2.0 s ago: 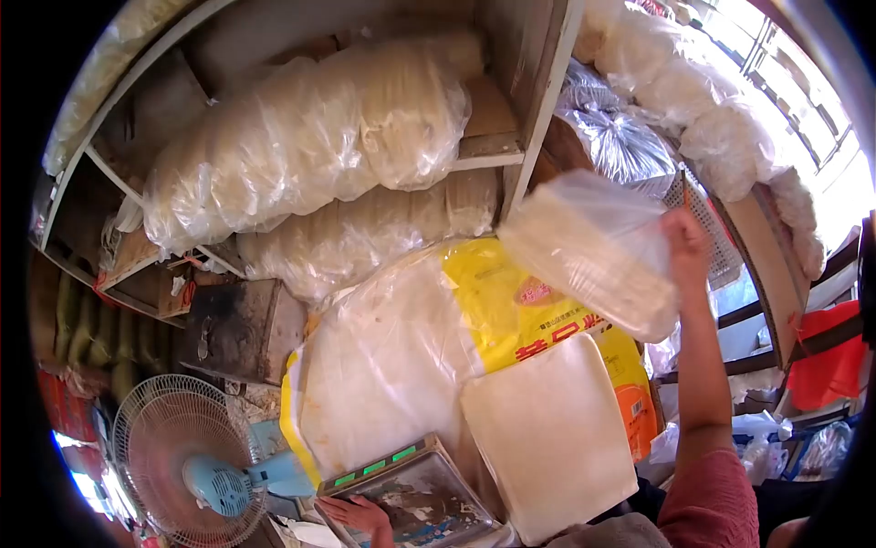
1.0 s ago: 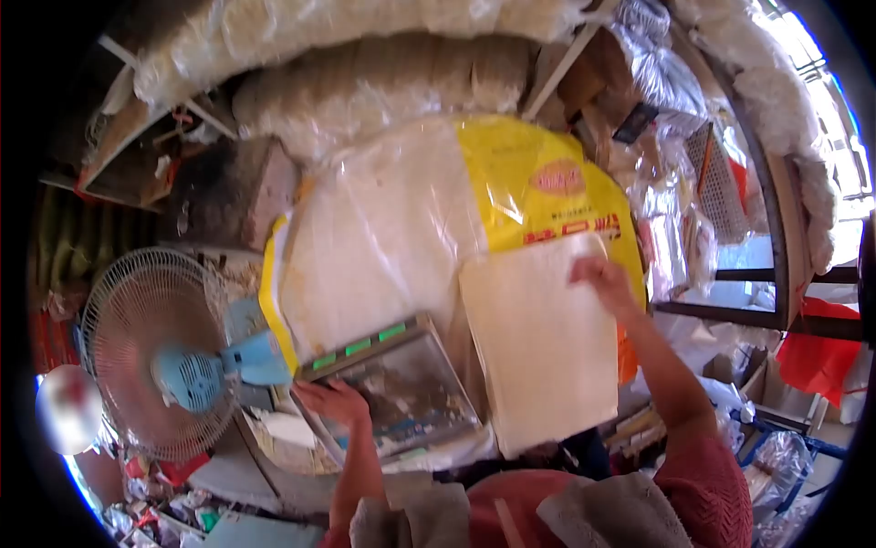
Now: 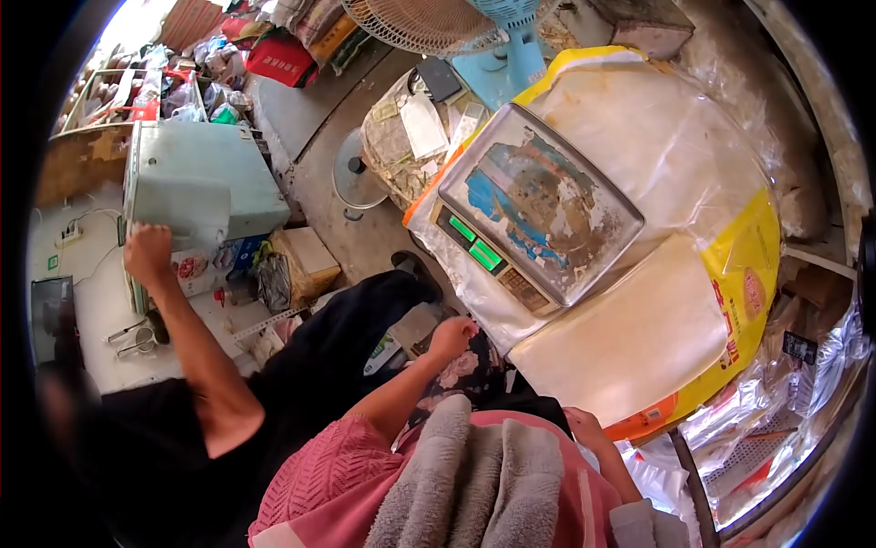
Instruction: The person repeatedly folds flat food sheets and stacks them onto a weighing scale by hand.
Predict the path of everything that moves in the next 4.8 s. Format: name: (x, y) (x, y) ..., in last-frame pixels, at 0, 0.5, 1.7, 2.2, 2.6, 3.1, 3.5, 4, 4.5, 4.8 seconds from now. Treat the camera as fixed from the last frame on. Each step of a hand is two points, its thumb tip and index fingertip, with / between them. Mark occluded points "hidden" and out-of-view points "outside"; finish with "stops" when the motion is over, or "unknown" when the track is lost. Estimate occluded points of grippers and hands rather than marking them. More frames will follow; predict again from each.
left hand: (466, 333)/(472, 331) (467, 352)/(474, 321) (570, 352)/(567, 345) (564, 357)/(561, 352) (535, 377)/(534, 372) (485, 335)/(491, 330) (510, 324)/(512, 318) (482, 320)/(484, 317) (469, 310)/(472, 307) (472, 315)/(474, 310)
right hand: (565, 414)/(559, 411) (502, 416)/(500, 414) (562, 361)/(564, 356) (559, 360)/(562, 356) (546, 364)/(550, 360) (525, 371)/(530, 367) (548, 361)/(552, 358) (528, 361)/(535, 358) (507, 455)/(532, 452) outside

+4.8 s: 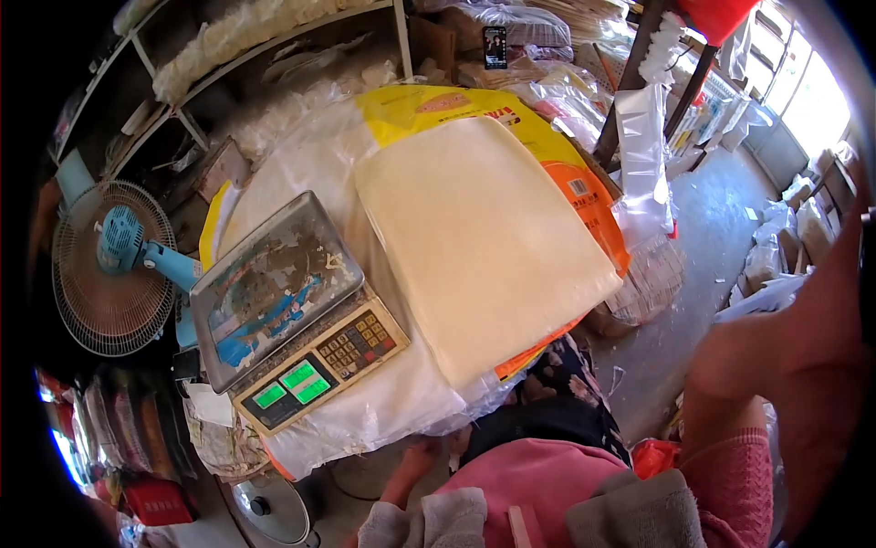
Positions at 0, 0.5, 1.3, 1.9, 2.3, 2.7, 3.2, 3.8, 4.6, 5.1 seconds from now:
pale yellow food sheet: (479, 244) (479, 244) (479, 244) (475, 231) (474, 219) (478, 141) (482, 249) (507, 276) (484, 226) (478, 225)
left hand: (438, 446)/(437, 443) (462, 428)/(457, 425) (436, 376)/(431, 369) (456, 380)/(430, 355) (490, 317)/(481, 289) (502, 300)/(467, 269) (470, 307)/(449, 282) (431, 323)/(433, 321) (486, 306)/(464, 275) (486, 310)/(463, 278)

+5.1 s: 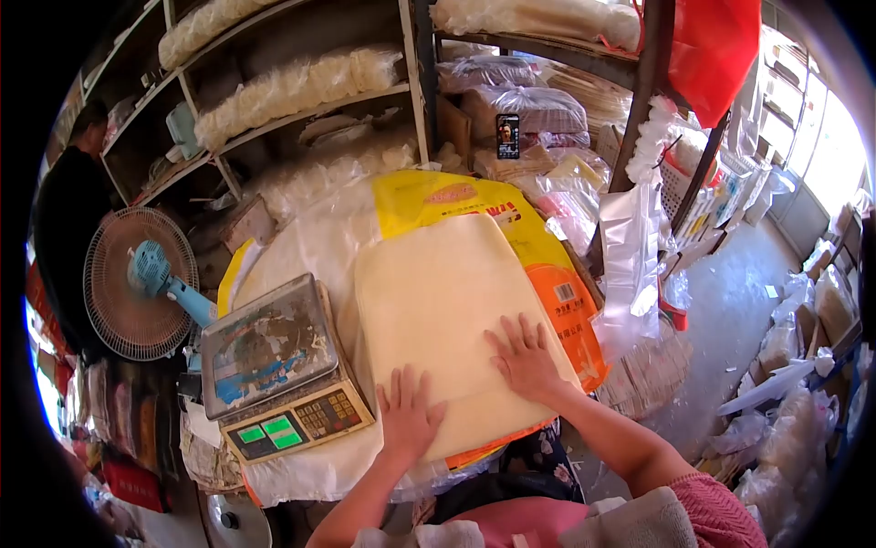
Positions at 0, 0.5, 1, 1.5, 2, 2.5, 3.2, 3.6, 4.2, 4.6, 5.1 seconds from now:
pale yellow food sheet: (446, 329) (452, 337) (436, 365) (457, 350) (459, 346) (466, 332) (452, 333) (303, 337) (272, 351) stops
pale yellow food sheet: (435, 240) (435, 240) (435, 240) (435, 240) (435, 240) (435, 240) (435, 240) (435, 240) (378, 390) (412, 355) (455, 225)
left hand: (442, 407)/(425, 376) (405, 406)/(407, 379) (375, 390)/(336, 368) (420, 396)/(396, 366) (432, 400)/(421, 369) (436, 341)/(409, 316) (419, 346)/(385, 324) (313, 375)/(271, 345) (352, 429)/(327, 407) (447, 422)/(441, 401) (458, 406)/(432, 373)
right hand: (496, 362)/(491, 332) (493, 360)/(492, 330) (492, 394)/(464, 380) (515, 371)/(521, 353) (513, 394)/(495, 348) (510, 328)/(529, 328) (487, 348)/(491, 318) (467, 400)/(460, 374) (437, 450)/(430, 447) (463, 422)/(450, 391) (538, 288)/(521, 265)

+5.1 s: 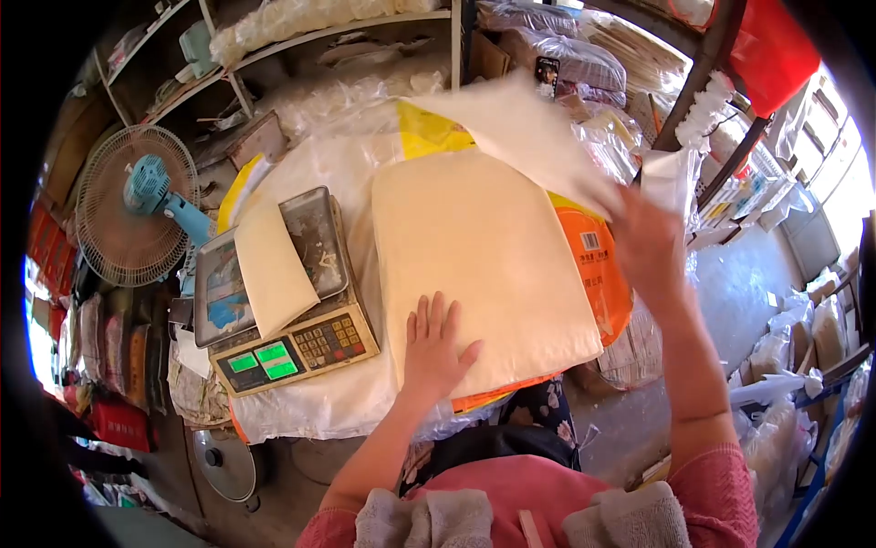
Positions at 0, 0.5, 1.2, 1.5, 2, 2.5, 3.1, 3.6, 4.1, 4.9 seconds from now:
pale yellow food sheet: (520, 134) (506, 231) (504, 280) (523, 312) (498, 267) (491, 266) (506, 260) (492, 298) (485, 274) (499, 272)
left hand: (475, 344)/(451, 304) (452, 336)/(411, 293) (424, 340)/(432, 325) (400, 350)/(404, 339) (408, 310)/(391, 289) (463, 336)/(445, 297) (421, 337)/(425, 305) (426, 347)/(421, 325) (474, 335)/(457, 288) (467, 280)/(447, 249)
right hand: (602, 219)/(589, 190) (578, 297)/(559, 273) (582, 369)/(560, 342) (640, 363)/(631, 338) (574, 290)/(578, 284) (569, 283)/(583, 258) (497, 320)/(485, 282) (547, 350)/(544, 332) (537, 306)/(559, 259) (546, 266)/(560, 255)

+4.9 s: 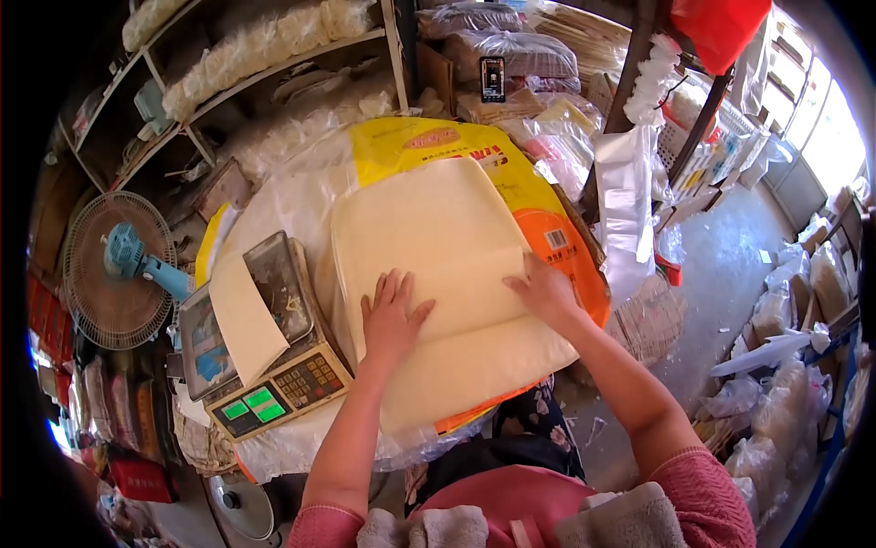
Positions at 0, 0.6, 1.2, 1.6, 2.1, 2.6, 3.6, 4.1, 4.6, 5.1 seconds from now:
pale yellow food sheet: (458, 290) (455, 290) (241, 313) stops
pale yellow food sheet: (427, 212) (427, 212) (427, 212) (427, 212) (372, 336) (400, 283) (406, 282) (418, 199) (425, 300) (446, 320)
left hand: (427, 304)/(404, 275) (440, 331)/(416, 307) (228, 336)/(213, 312) (223, 342)/(201, 326) (335, 407)/(317, 385) (440, 371)/(414, 338) (406, 389)/(398, 357) (458, 376)/(426, 339) (395, 359)/(373, 330) (377, 373)/(382, 364)
right hand: (504, 277)/(520, 262) (510, 295)/(518, 274) (409, 357)/(406, 324) (437, 367)/(429, 349) (410, 395)/(407, 389) (446, 356)/(451, 333) (443, 371)/(432, 332) (477, 185)/(465, 179) (501, 381)/(465, 362) (602, 404)/(569, 364)

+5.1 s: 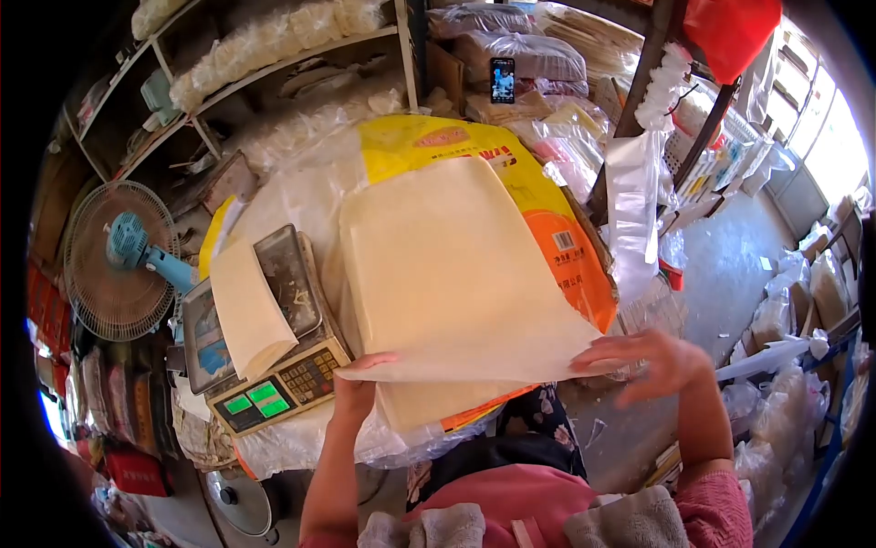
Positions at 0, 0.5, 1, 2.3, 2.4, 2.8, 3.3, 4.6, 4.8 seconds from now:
pale yellow food sheet: (463, 315) (455, 298) (449, 280) (448, 284) (448, 284) (448, 284) (448, 284) (447, 292) (449, 292)
left hand: (386, 369)/(391, 360) (372, 355)/(369, 346) (439, 344)/(415, 309) stops
right hand: (613, 400)/(582, 361) (556, 308)/(552, 298) (530, 271)/(542, 267) (494, 315)/(496, 279) unknown

